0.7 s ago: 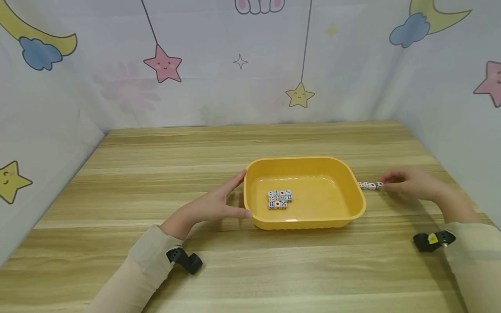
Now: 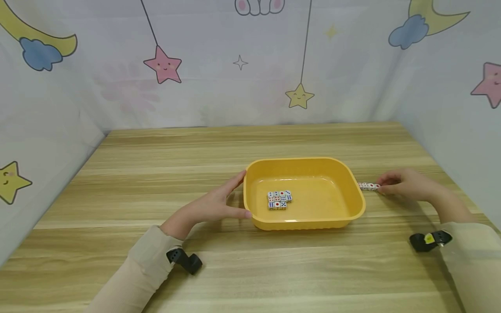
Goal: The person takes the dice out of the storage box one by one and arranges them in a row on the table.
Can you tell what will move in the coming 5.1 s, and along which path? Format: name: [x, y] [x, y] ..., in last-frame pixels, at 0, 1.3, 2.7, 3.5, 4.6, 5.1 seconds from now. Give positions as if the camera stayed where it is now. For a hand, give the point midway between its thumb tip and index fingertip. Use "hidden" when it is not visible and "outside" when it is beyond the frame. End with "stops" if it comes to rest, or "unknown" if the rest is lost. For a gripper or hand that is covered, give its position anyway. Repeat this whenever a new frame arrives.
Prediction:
right hand: [370, 188] [355, 166] [303, 182] [286, 190] [285, 194] [285, 197]

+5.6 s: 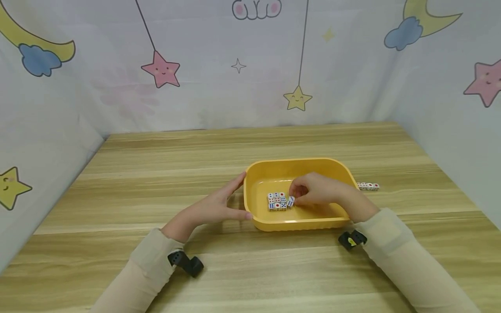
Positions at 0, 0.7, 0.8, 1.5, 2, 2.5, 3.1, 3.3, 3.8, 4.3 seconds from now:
small white die with colored pips: [291, 199] [293, 200] [293, 201] [309, 188] [322, 181] [344, 172] [371, 173] [377, 173] [383, 178] [385, 183]
right hand: [288, 200] [289, 201] [289, 201] [304, 190] [317, 185] [338, 176] [364, 176] [371, 176] [377, 179] [378, 185]

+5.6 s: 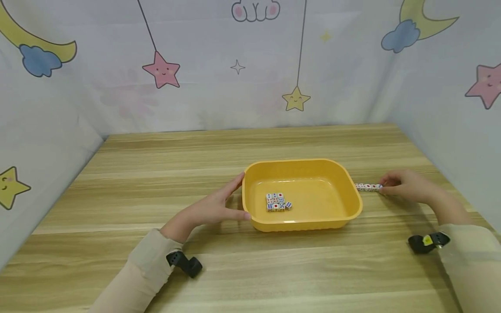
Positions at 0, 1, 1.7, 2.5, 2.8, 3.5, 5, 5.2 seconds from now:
right hand: [371, 188] [367, 173] [337, 175] [309, 185] [301, 188] [289, 195] [284, 205] [284, 205]

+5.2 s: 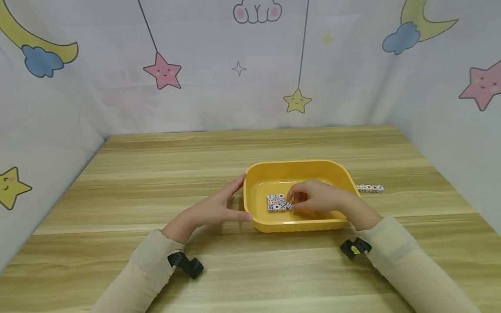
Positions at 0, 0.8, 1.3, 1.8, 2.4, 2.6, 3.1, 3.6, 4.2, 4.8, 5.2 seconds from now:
small white die with colored pips: [290, 206] [289, 207] [290, 207] [296, 200] [309, 190] [316, 187] [333, 180] [359, 174] [382, 175] [390, 182] [387, 185]
right hand: [285, 206] [285, 207] [287, 208] [292, 203] [306, 193] [312, 191] [329, 184] [353, 177] [375, 177] [383, 183] [381, 186]

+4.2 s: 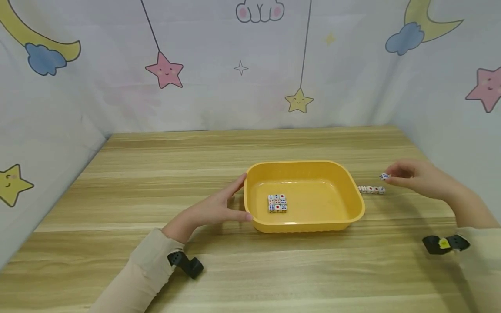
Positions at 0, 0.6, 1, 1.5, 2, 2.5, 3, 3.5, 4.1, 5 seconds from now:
small white die with colored pips: [385, 177] [393, 183] [390, 187] [388, 190] stops
right hand: [378, 179] [386, 184] [384, 187] [382, 190] [379, 190] [381, 178] [362, 172] [341, 172] [316, 178] [292, 187]

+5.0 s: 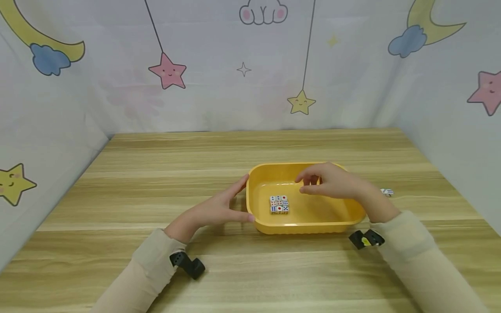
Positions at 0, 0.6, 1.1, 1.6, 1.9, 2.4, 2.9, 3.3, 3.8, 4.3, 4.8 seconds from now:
small white die with colored pips: [284, 198] [284, 198] [284, 198] [284, 198] [284, 198] [286, 199] [290, 198] [296, 189] [325, 177] [366, 169] [397, 174]
right hand: [294, 189] [285, 192] [282, 197] [280, 199] [281, 199] [282, 200] [286, 198] [291, 192] [320, 181] [359, 173] [389, 177]

